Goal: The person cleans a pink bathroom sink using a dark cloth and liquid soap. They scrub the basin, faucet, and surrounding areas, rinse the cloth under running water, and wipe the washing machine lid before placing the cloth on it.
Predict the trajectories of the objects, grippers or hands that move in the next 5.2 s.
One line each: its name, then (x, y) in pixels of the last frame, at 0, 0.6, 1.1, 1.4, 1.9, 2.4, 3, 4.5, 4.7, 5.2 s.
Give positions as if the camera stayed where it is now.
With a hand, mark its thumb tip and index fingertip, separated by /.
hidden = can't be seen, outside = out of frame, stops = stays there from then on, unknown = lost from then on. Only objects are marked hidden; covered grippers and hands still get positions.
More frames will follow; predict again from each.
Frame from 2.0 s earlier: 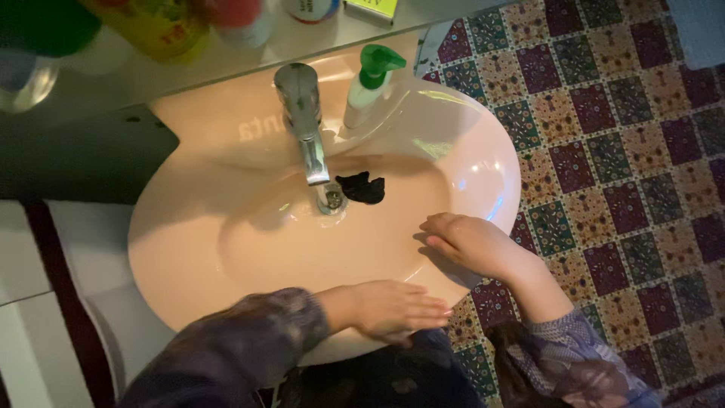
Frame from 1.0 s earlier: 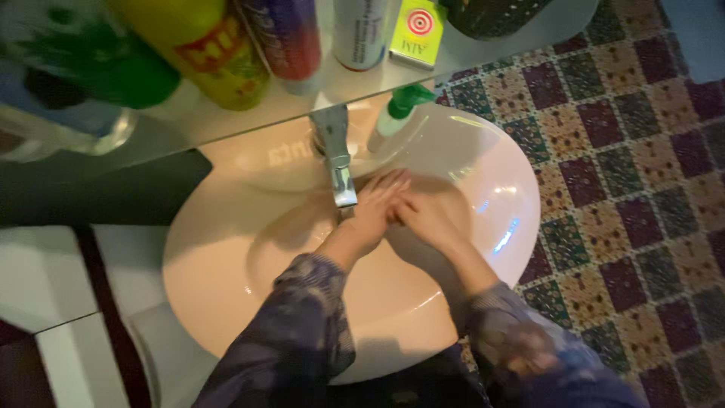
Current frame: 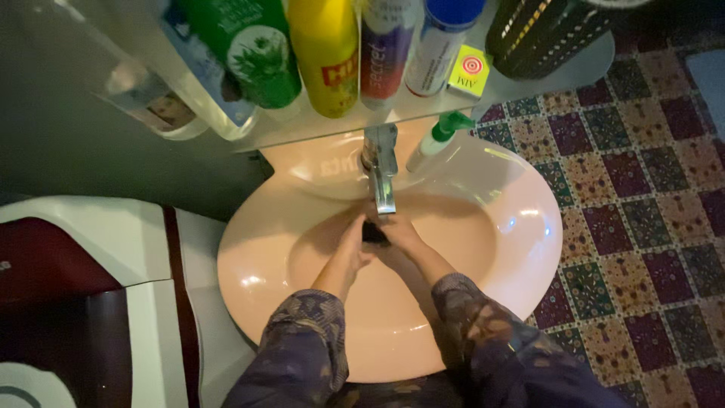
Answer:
black cloth: (373, 232) (374, 229) (381, 242) (420, 203) (447, 181) (466, 177) (430, 293) (358, 225) (337, 196) (336, 186)
left hand: (368, 222)/(374, 222) (341, 227)/(346, 219) (356, 239)/(359, 240) (361, 237)/(365, 237) (366, 247)/(367, 247) (375, 251)/(376, 251) (374, 243)/(378, 243) (374, 224)/(373, 220) (352, 209)/(348, 198) (358, 171)/(355, 151)
right hand: (378, 220)/(375, 220) (374, 210)/(366, 215) (373, 222)/(376, 221) (430, 210)/(437, 197) (442, 175)/(467, 149) (466, 173)/(490, 143) (420, 307)/(426, 290) (389, 226)/(383, 229) (418, 203)/(421, 194) (435, 188)/(412, 192)

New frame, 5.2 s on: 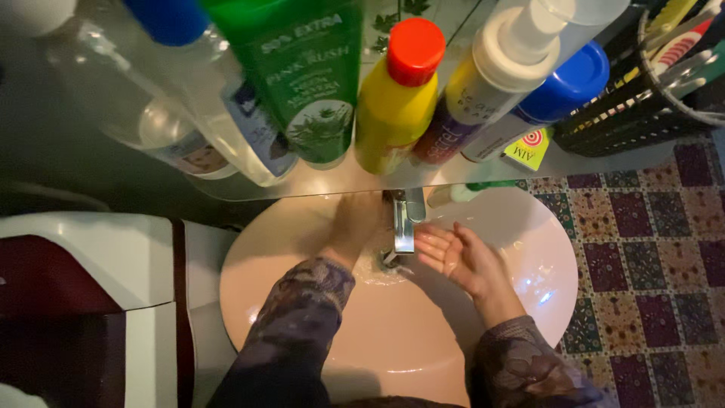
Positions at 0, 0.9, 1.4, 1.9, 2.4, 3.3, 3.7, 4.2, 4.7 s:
black cloth: (367, 227) (367, 220) (444, 228) (460, 217) (449, 215) (427, 210) (375, 247) (374, 275) (365, 286)
white soap bottle with green pump: (462, 192) (462, 192) (470, 192) (538, 228) (564, 248) (509, 209) (467, 193) (473, 187) (473, 187)
left hand: (378, 199)/(379, 178) (358, 243)/(361, 219) (416, 258)/(425, 242) (455, 247)/(458, 224) (492, 190)/(482, 178) (417, 246)/(411, 211) (374, 271)/(374, 251) (371, 257)/(377, 257) (299, 313)/(306, 304)
right hand: (454, 227)/(429, 226) (431, 247)/(440, 227) (444, 194)/(472, 174) (505, 244)/(533, 215) (518, 265)/(552, 228) (465, 219)/(497, 193) (440, 207)/(466, 177) (383, 258)/(377, 253) (353, 321)/(352, 298)

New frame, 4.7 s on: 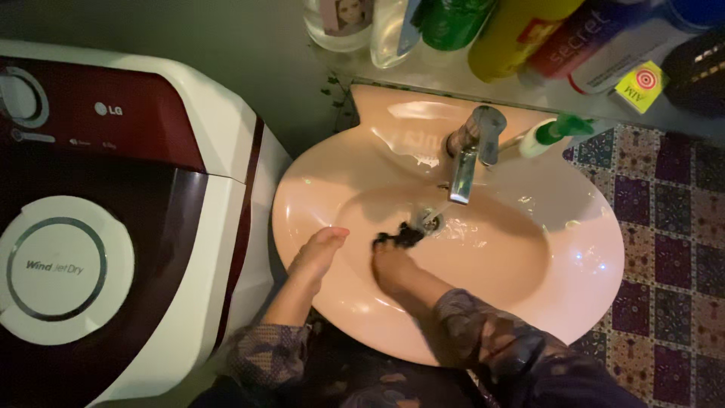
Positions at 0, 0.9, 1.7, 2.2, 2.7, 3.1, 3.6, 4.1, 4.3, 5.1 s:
black cloth: (399, 238) (395, 283) (445, 209) (388, 205) (427, 210) (434, 202) (434, 226) (414, 262) (417, 263) (429, 267)
chrome faucet lever: (488, 134) (488, 134) (488, 134) (488, 134) (488, 134) (488, 134) (505, 124) (532, 171) stops
left hand: (340, 240)/(346, 236) (369, 246)/(376, 244) (441, 226)/(435, 203) (383, 209)/(382, 195) (417, 213)/(417, 194) (449, 212)/(446, 205) (455, 220)/(451, 222) (440, 274)/(446, 259) (430, 262)/(427, 255) (432, 307)/(443, 296)
right hand: (382, 267)/(383, 248) (405, 292)/(411, 290) (457, 221)/(448, 207) (443, 226)/(421, 204) (432, 227)/(426, 198) (452, 208)/(442, 209) (499, 206)/(500, 157) (441, 255)/(435, 237) (440, 260)/(440, 253) (430, 294)/(430, 271)

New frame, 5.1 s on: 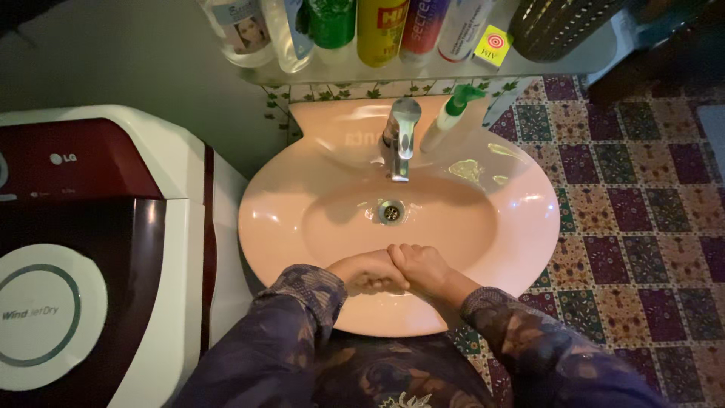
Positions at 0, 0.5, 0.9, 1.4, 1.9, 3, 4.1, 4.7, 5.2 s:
black cloth: (393, 248) (401, 251) (411, 227) (384, 249) (391, 285) outside outside outside outside
left hand: (401, 283)/(409, 271) (390, 251)/(388, 249) (393, 216)/(393, 209) (376, 255)/(367, 242) (386, 289)/(371, 270) (150, 368)/(172, 363) outside outside outside
right hand: (397, 271)/(392, 250) (395, 260)/(401, 258) (409, 252)/(408, 245) (413, 274)/(409, 248) (406, 289)/(402, 261) (312, 318)/(319, 311) (96, 358)/(98, 357) (18, 316)/(24, 274) (30, 331)/(4, 291)

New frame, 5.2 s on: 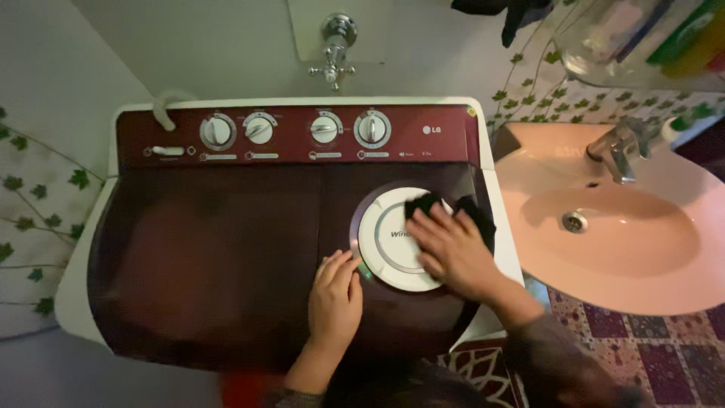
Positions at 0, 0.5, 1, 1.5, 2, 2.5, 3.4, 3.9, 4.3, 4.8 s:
black cloth: (450, 221) (463, 236) (474, 238) (449, 201) (374, 224) stops
left hand: (354, 272)/(354, 258) (353, 276)/(357, 255) (320, 275)/(328, 257) (317, 274)/(326, 257) (435, 308)/(405, 252) outside (524, 374)/(559, 328) (519, 372)/(509, 372) (507, 325)/(514, 321) (501, 349)/(505, 344)
right hand: (418, 256)/(406, 223) (445, 241)/(435, 209) (448, 234)/(458, 210) (419, 186)/(441, 162) (368, 149)/(367, 145) (520, 105)/(523, 107) (472, 137)/(476, 144) (490, 129)/(496, 134) (483, 139)/(488, 143) (479, 127)/(489, 146)

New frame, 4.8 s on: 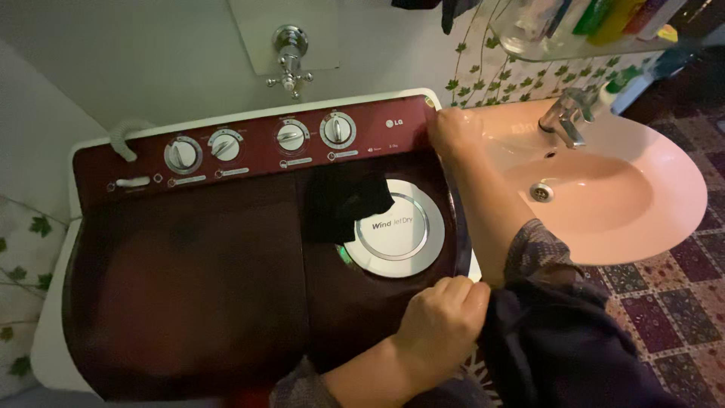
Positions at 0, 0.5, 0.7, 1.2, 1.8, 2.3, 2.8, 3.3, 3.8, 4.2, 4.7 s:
left hand: (477, 298)/(479, 292) (498, 339)/(488, 293) (503, 342)/(499, 325) (497, 314)/(496, 300) (554, 387)/(547, 383) (529, 383)/(496, 366) (531, 378)/(528, 348) (323, 120)/(332, 117) (100, 73)/(114, 75) (105, 125)/(92, 130) (196, 86)/(181, 82)
right hand: (431, 112)/(443, 129) (441, 124)/(445, 128) (445, 130)/(449, 131) (433, 123)/(454, 131) (464, 119)/(468, 126) (467, 93)/(475, 101) (467, 91)/(473, 96) (323, 167)/(312, 146) (342, 346)/(308, 293) (442, 397)/outside (297, 243)/(304, 228)

